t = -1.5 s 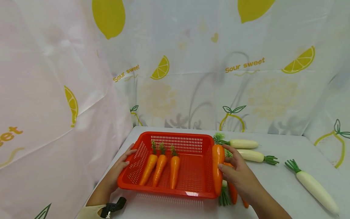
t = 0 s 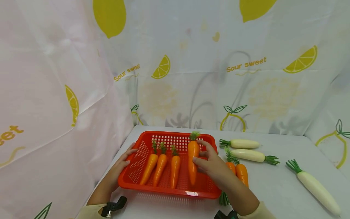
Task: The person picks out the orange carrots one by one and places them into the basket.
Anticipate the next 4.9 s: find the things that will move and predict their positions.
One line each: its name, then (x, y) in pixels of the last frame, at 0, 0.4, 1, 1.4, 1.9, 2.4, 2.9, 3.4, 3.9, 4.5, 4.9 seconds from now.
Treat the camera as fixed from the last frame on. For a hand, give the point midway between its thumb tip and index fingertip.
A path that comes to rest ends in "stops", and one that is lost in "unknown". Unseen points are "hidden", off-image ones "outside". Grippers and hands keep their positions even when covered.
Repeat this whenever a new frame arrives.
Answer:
orange carrot: (193, 161) (187, 161) (183, 166) (187, 172) stops
right hand: (191, 149) (185, 150) (184, 154) (184, 155) (185, 152) (190, 149) (202, 148) (215, 148) (225, 155) (230, 159) (231, 162)

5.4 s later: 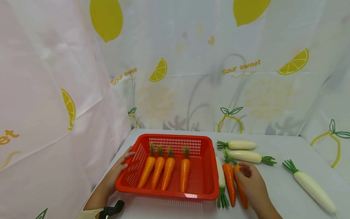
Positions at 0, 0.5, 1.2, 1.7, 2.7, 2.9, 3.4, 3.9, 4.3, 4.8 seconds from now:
orange carrot: (240, 186) (240, 186) (241, 185) (242, 186) (243, 183) (243, 182) (243, 180) (243, 178) (243, 176) (241, 175)
right hand: (234, 167) (238, 172) (237, 177) (236, 176) (240, 174) (240, 173) (240, 171) (241, 168) stops

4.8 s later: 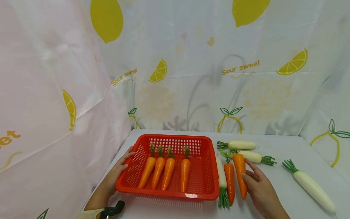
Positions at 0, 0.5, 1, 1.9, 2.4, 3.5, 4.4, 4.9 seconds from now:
orange carrot: (241, 173) (241, 171) (243, 170) (232, 171) (225, 173) (212, 167) (200, 166) (195, 163)
right hand: (241, 166) (243, 164) (245, 162) (232, 163) (224, 162) (213, 156) (199, 155) (194, 152)

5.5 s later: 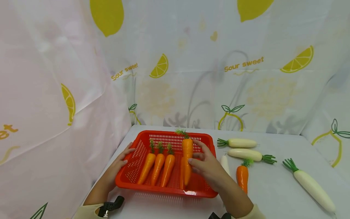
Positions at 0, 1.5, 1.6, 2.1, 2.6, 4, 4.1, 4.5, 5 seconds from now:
orange carrot: (188, 160) (177, 171) stops
right hand: (187, 149) (183, 153) (183, 154) (189, 148) (193, 146) (220, 154) (222, 155) (227, 160) (233, 165)

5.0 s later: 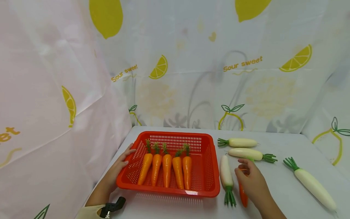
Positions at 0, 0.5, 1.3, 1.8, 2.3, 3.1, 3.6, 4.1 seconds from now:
dark orange carrot: (243, 192) (243, 192) (243, 184) (244, 184) (244, 181) (241, 177) (236, 176) (231, 176)
right hand: (234, 164) (239, 171) (239, 177) (242, 177) (243, 175) (241, 168) (237, 167) (232, 166)

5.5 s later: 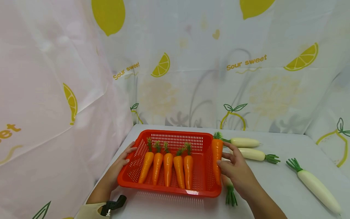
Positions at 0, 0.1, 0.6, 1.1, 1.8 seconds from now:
dark orange carrot: (217, 160) (216, 159) (210, 156) (208, 156) (200, 171)
right hand: (218, 150) (217, 149) (211, 147) stops

